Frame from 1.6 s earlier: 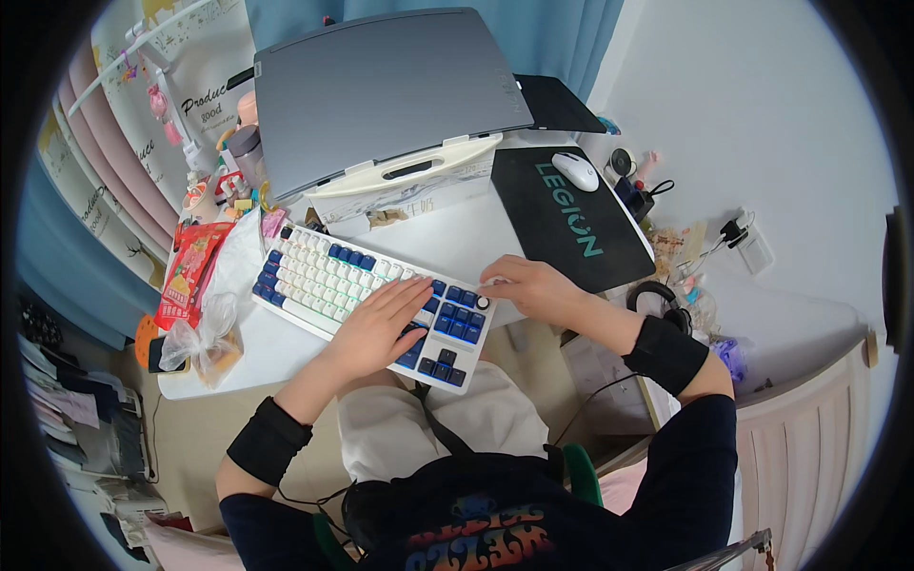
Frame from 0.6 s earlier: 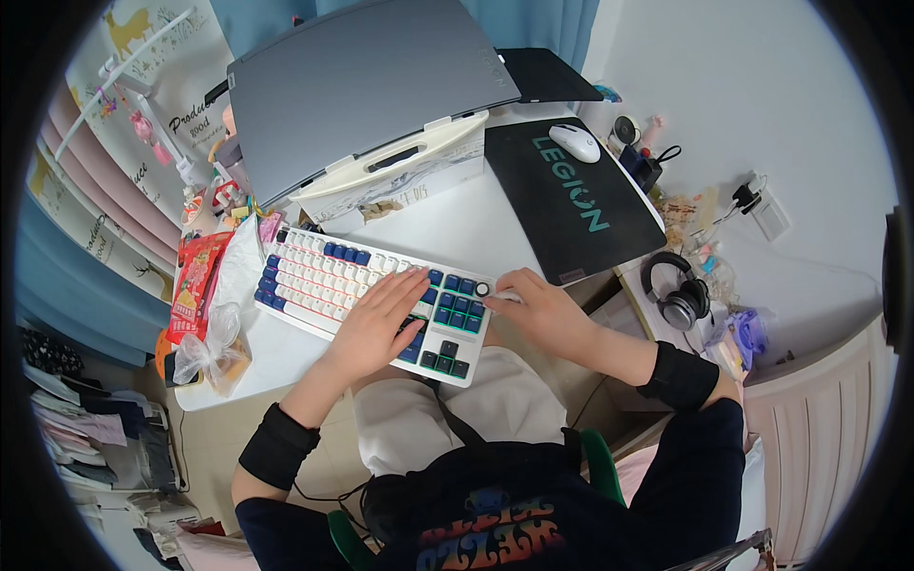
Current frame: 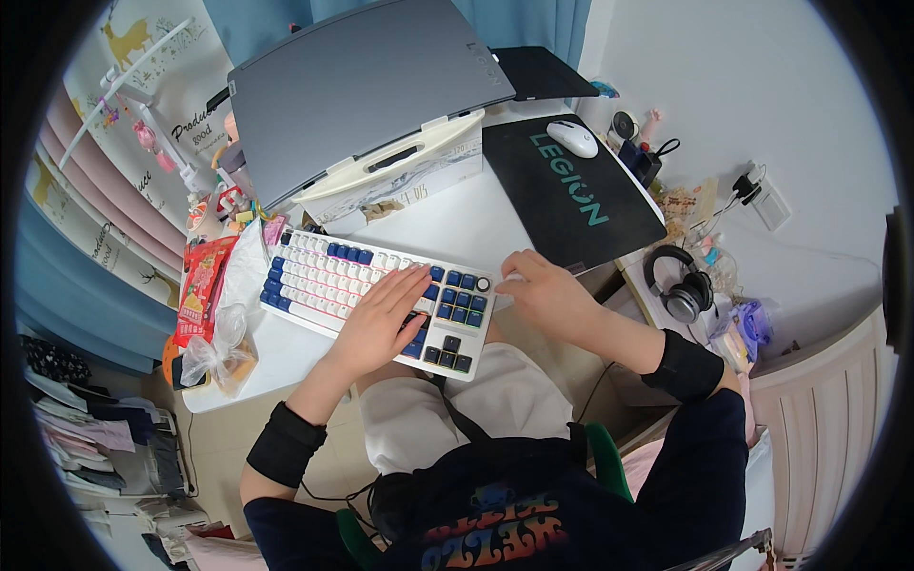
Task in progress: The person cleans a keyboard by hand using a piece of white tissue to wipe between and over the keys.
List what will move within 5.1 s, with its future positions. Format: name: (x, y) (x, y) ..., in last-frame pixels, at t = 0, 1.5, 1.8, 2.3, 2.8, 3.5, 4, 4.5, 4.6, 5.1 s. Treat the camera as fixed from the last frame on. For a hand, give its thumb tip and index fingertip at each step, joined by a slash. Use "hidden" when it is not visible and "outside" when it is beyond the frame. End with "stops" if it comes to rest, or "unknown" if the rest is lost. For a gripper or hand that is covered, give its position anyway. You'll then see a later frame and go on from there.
white tissue: (511, 278) (501, 250) (510, 238) (488, 232) (451, 204) (451, 213) (454, 221) (432, 228) (432, 233) (431, 252)
left hand: (421, 319)/(428, 279) (469, 352)/(498, 325) (490, 335)/(511, 304) (488, 262)/(468, 211) (440, 225)/(434, 204) (399, 209)/(384, 181) (432, 219)/(439, 219) (388, 212)/(397, 214) (386, 214)/(396, 216) (380, 243)/(382, 246)
right hand: (520, 297)/(498, 294) (490, 266)/(491, 256) (503, 249)/(502, 237) (496, 241)/(485, 216) (473, 215)/(460, 187) (478, 210)/(463, 200) (478, 206)/(472, 197) (485, 213)/(480, 204) (481, 217)/(471, 201) (477, 225)/(467, 217)

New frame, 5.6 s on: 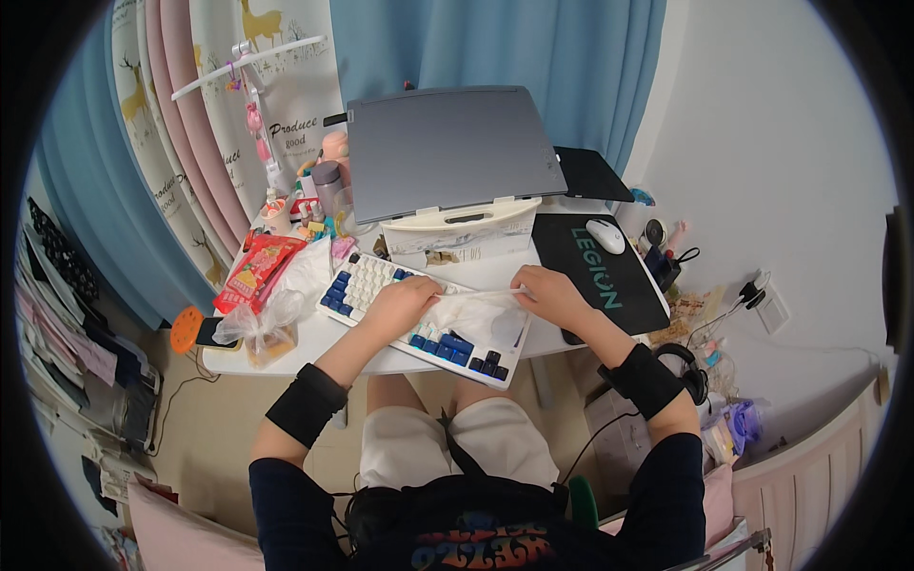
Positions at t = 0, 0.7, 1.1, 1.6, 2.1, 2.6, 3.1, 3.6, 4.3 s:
white tissue: (478, 313) (503, 305) (504, 309) (488, 297) (481, 288) (492, 299) (494, 312) (484, 310) (491, 292)
left hand: (438, 300)/(436, 293) (469, 340)/(472, 315) (483, 346)/(478, 323) (454, 267)/(448, 269) (463, 234)/(456, 235) (523, 326)/(514, 317) (439, 349)/(445, 319) (412, 306)/(420, 297) (468, 285)/(470, 284)
right hand: (518, 297)/(520, 288) (531, 286)/(528, 268) (532, 295)/(526, 274) (529, 299)/(526, 280) (524, 282)/(523, 285) (526, 281)/(523, 285) (536, 279)/(531, 281) (552, 279)/(537, 272) (538, 257)/(526, 257)

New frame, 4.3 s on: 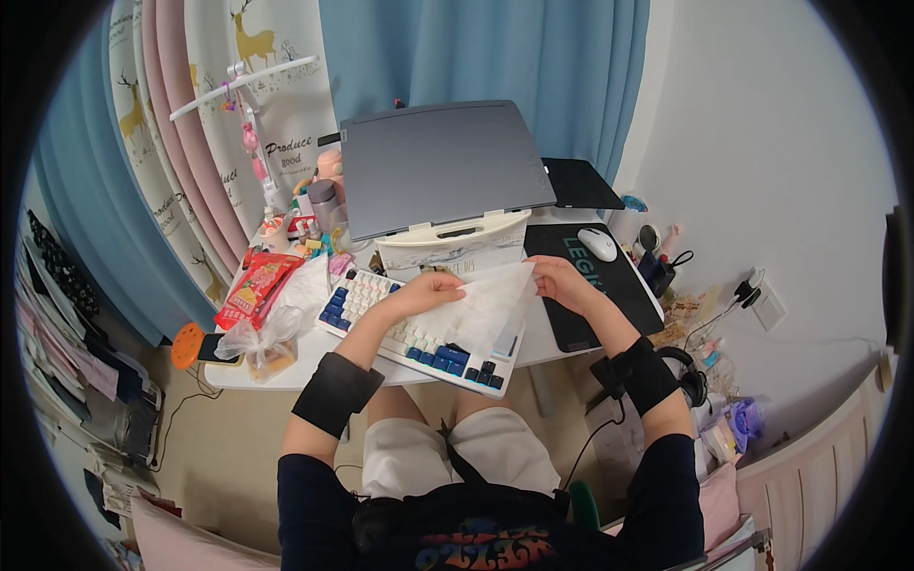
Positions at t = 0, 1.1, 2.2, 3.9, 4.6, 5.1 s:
white tissue: (486, 303) (478, 289) (491, 276) (481, 278) (474, 272) (482, 283)
left hand: (463, 297)/(465, 296) (473, 267)/(470, 256) (478, 255)/(484, 251) (472, 265)/(473, 261) (465, 262)/(470, 273) (469, 258)/(471, 272)
right hand: (530, 267)/(519, 267) (489, 295)/(489, 289) (496, 258)/(474, 268) (486, 280)/(486, 270) (480, 296)/(476, 289) (497, 275)/(506, 253)

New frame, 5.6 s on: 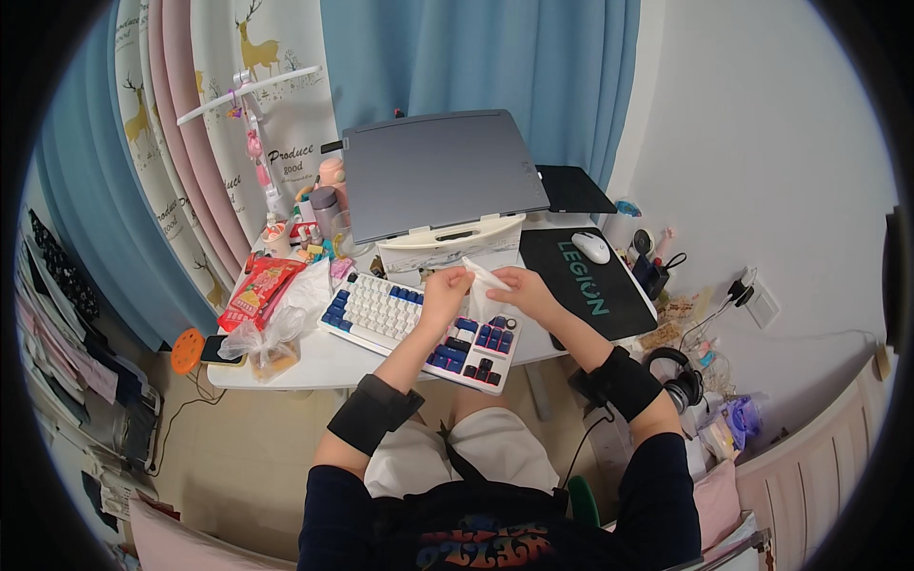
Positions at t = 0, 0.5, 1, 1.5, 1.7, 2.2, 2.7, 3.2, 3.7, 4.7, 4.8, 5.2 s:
white tissue: (483, 288) (490, 292) (498, 303) (489, 287) (489, 300) (489, 319) (488, 302) (497, 295) (493, 276) (496, 282) (497, 279) (486, 271)
left hand: (471, 275)/(475, 277) (472, 276)/(477, 282) (472, 280)/(479, 280) (471, 299)/(472, 292) (466, 331)/(464, 311) (473, 346)/(470, 316) (478, 313)/(473, 306) (473, 306)/(469, 308) (479, 275)/(481, 279) (492, 278)/(491, 271) (493, 277)/(491, 270) (478, 273)/(465, 258)
right hand: (485, 296)/(487, 279) (489, 303)/(488, 286) (487, 300)/(490, 299) (500, 295)/(496, 290) (502, 305)/(498, 301) (494, 320)/(493, 316) (489, 313)/(488, 302) (499, 285)/(494, 287) (493, 273)/(487, 278) (491, 268)/(481, 278) (494, 268)/(487, 278) (492, 278)/(493, 270)

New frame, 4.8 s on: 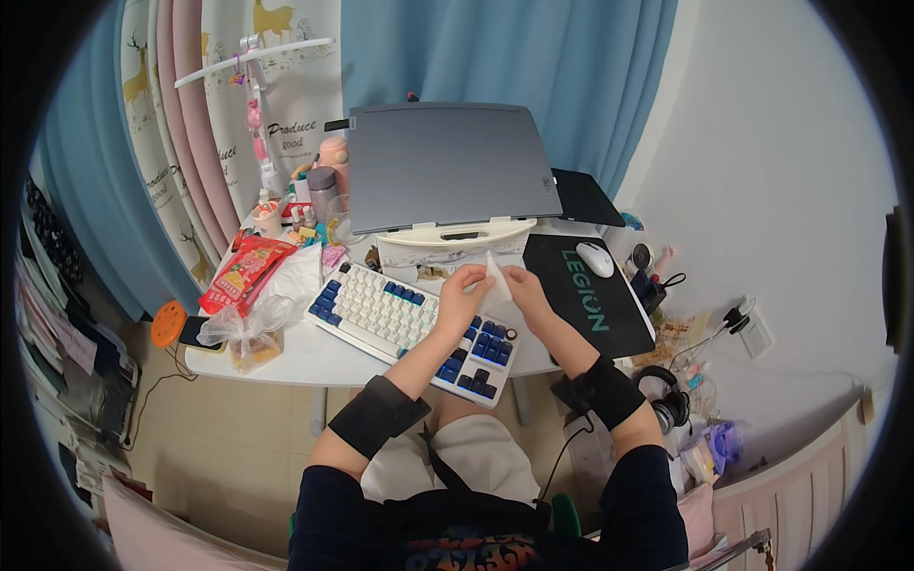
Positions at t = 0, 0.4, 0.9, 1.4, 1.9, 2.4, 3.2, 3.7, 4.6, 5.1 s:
white tissue: (496, 284) (487, 275) (508, 290) (490, 288) (470, 312) (471, 318) (478, 307) (475, 310) (496, 315) (500, 329)
left hand: (492, 282)/(491, 274) (478, 277)/(465, 259) (494, 297)/(488, 295) (457, 306)/(455, 293) (453, 351)/(450, 309) (457, 356)/(452, 313) (458, 352)/(453, 312) (458, 353)/(452, 313) (471, 364)/(472, 329) (470, 360)/(471, 328)
right hand: (494, 271)/(485, 281) (492, 283)/(493, 274) (501, 292)/(499, 287) (499, 291)/(498, 284) (483, 317)/(472, 304) (485, 317)/(474, 312) (480, 317)/(476, 307) (480, 317)/(474, 311) (505, 319)/(490, 318) (506, 327)/(490, 328)

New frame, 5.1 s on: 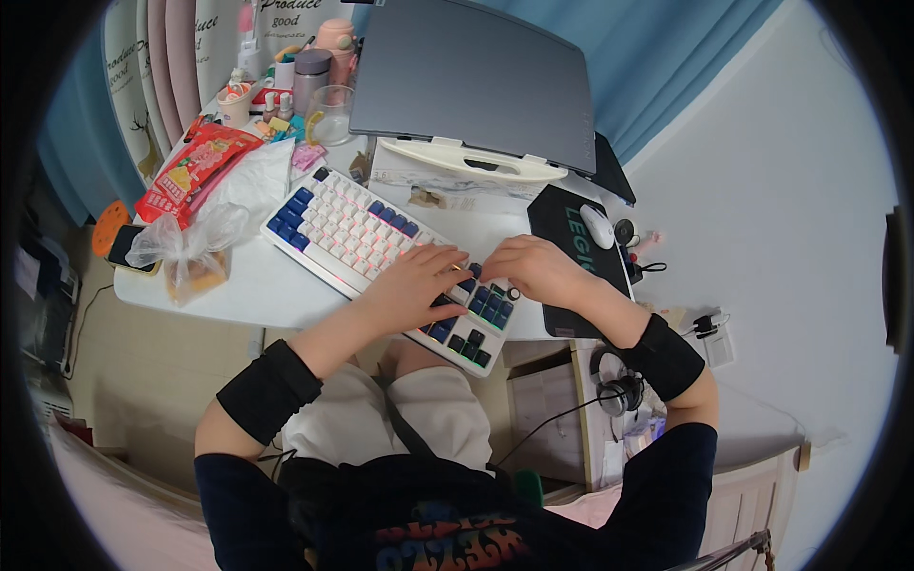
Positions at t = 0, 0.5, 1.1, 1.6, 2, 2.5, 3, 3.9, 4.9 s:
white tissue: (501, 283) (504, 274) (515, 270) (502, 290) (509, 286) (509, 286) (510, 286) (506, 293) (480, 264)
left hand: (462, 313)/(468, 275) (460, 311)/(467, 275) (453, 312)/(465, 273) (475, 318)/(482, 274) stops
right hand: (508, 281)/(490, 279) (512, 269)/(494, 269) (522, 279)/(509, 272) (513, 287)/(497, 281) (518, 284)/(505, 277) (520, 287)/(504, 281) (518, 286)/(504, 279) (518, 286)/(504, 278) (484, 282)/(484, 271)

